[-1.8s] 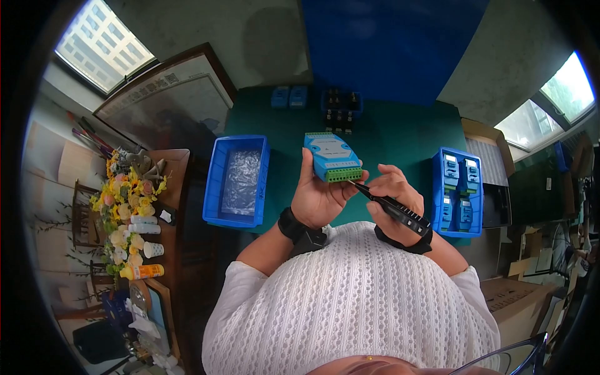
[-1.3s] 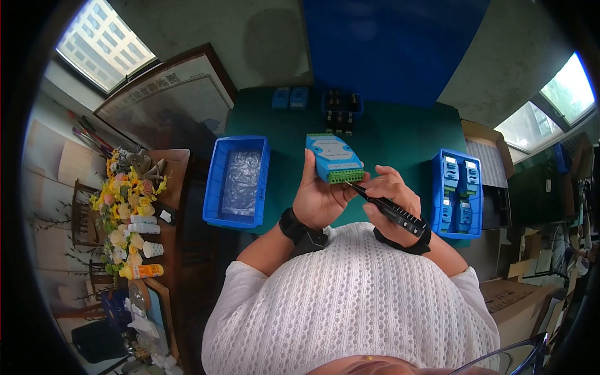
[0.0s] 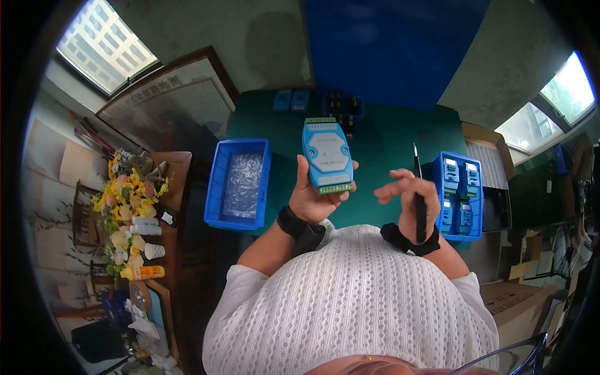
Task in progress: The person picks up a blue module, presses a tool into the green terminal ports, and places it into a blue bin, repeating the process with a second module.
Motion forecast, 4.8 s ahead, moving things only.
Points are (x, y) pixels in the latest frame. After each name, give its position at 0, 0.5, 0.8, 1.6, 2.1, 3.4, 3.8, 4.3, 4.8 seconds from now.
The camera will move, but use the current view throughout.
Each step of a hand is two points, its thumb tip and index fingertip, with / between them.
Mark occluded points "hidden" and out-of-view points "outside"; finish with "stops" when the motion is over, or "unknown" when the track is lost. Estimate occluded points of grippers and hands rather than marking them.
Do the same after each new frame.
blue module with green terminals: (327, 155) (360, 193) (382, 202) (477, 200) (471, 210) (469, 209) (470, 209) (473, 213) (473, 213)
blue module with green terminals: hidden (350, 170) (350, 170) (350, 170) (350, 170) (350, 170) (350, 170) (334, 171) (339, 154)
black tester screwdriver: (419, 195) (425, 187) (411, 202) (486, 212) (479, 217) (472, 214) (471, 216) (497, 208) (442, 177)
left hand: (290, 155)/(342, 149) (358, 216)/(366, 169) (385, 226)/(404, 172) (339, 208)/(333, 177) (336, 203)/(332, 172) (331, 203)/(324, 175) (321, 199)/(311, 173) (342, 176)/(317, 156) (327, 155)/(339, 150)
right hand: (395, 190)/(394, 191) (398, 207)/(415, 183) (393, 227)/(405, 203) (472, 212)/(487, 207) (467, 221)/(480, 212) (467, 216)/(475, 206) (466, 218)/(476, 208) (484, 199)/(496, 191) (424, 176)/(431, 163)

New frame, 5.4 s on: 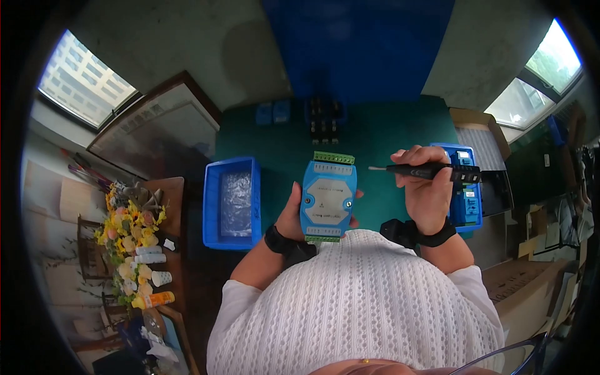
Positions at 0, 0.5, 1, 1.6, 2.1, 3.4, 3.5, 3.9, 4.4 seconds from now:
blue module with green terminals: (328, 197) (332, 209) (336, 210) (337, 211) (339, 213) (342, 220) stops
black tester screwdriver: (428, 172) (425, 195) (422, 200) (416, 204) (412, 207) (411, 220) (410, 219) (409, 221) (407, 224)
left hand: (285, 180)/(346, 176) (289, 196)/(351, 193) (300, 204)/(346, 187) (304, 208)/(345, 183) (306, 212)/(344, 183) (313, 220)/(342, 185) stops
right hand: (443, 169)/(412, 160) (403, 203)/(404, 181) (391, 209)/(399, 185) (384, 211)/(391, 188) (378, 212)/(389, 191) (369, 232)/(392, 207) (370, 231)/(390, 206) (367, 233)/(388, 207) (367, 237)/(386, 208)

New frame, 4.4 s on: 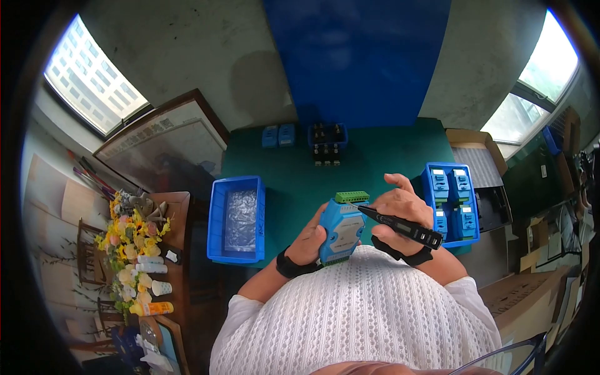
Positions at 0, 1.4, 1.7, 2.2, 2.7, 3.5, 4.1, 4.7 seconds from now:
black tester screwdriver: (399, 225) (419, 214) (416, 217) (415, 220) (416, 221) (412, 226) (409, 229) (405, 230)
left hand: (318, 226)/(339, 197) (326, 267)/(345, 211) (326, 267)/(344, 210) unknown
right hand: (364, 237)/(381, 212) (404, 224)/(393, 214) (398, 229)/(388, 216) (397, 233)/(389, 219) (398, 233)/(389, 219) (395, 238)/(385, 224) (392, 243)/(383, 228) (387, 246)/(379, 231)

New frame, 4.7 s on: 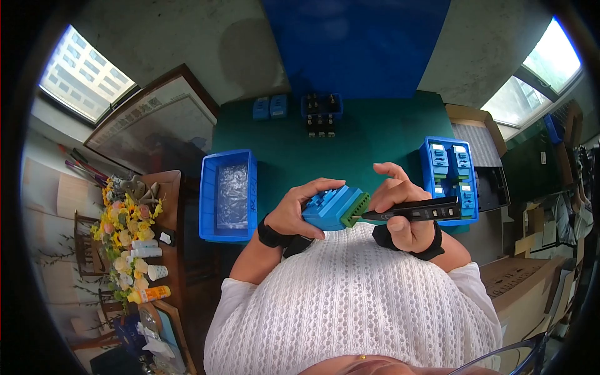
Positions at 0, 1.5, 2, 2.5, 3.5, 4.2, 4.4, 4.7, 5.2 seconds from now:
blue module with green terminals: (336, 208) (301, 163) (303, 169) stops
black tester screwdriver: (410, 211) (393, 202) (384, 206) (385, 214) (378, 212) (377, 212) (374, 213) (373, 216) (370, 219)
left hand: (324, 246)/(342, 184) (259, 160)/(315, 148) (255, 169)/(316, 149) (256, 174)/(314, 151) (261, 169)/(315, 152) (262, 171)/(315, 151) (266, 171)/(316, 153) stops
right hand: (390, 229)/(380, 210) (374, 212)/(369, 195) (359, 217)/(358, 202) (356, 226)/(359, 209) (346, 231)/(351, 208) (346, 229)/(350, 206) (343, 230)/(348, 207) (344, 233)/(348, 211) (342, 234)/(345, 214)

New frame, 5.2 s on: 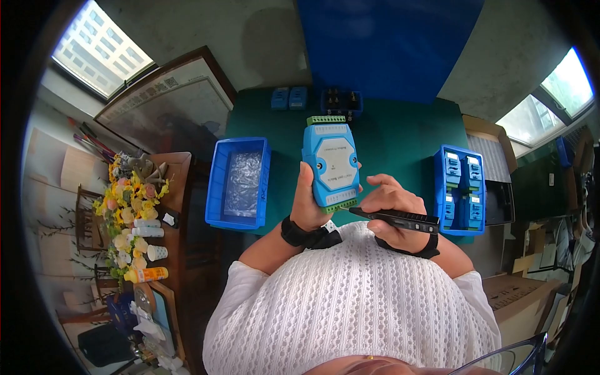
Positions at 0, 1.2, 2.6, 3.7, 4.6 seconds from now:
black tester screwdriver: (393, 218) (390, 222) (406, 201) (400, 208) (398, 213)
left hand: (292, 162)/(341, 147) (298, 163)/(341, 148) (291, 149)/(341, 139) stops
right hand: (364, 231)/(368, 211) (361, 236)/(365, 214) (371, 195)/(385, 183) (365, 200)/(377, 190) (363, 209)/(375, 196)

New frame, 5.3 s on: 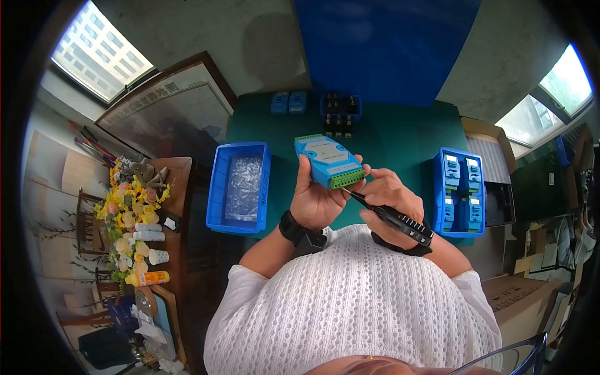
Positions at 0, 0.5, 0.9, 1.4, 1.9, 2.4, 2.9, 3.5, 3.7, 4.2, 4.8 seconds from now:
blue module with green terminals: (329, 161) (316, 157) (326, 166) (310, 190) (327, 187) (373, 199) (385, 198) (460, 208) (456, 207) (452, 207) (450, 210)
black tester screwdriver: (392, 217) (421, 195) (425, 180) (395, 196) (399, 187) (434, 187) stops
left hand: (296, 156)/(339, 146) (279, 150)/(339, 141) (291, 156)/(344, 159) (309, 188)/(311, 187) (334, 203)/(317, 184) (362, 214)/(376, 172) (363, 214)/(369, 167) (322, 207)/(318, 189) stops
right hand: (357, 213)/(367, 202) (407, 197)/(403, 184) (408, 169)/(403, 163) (393, 207)/(387, 197) (391, 198)/(386, 188) (373, 215)/(380, 176) (386, 220)/(399, 186) (452, 217)/(472, 211) (448, 218)/(468, 209) (445, 219)/(463, 208) (451, 212)/(464, 206)

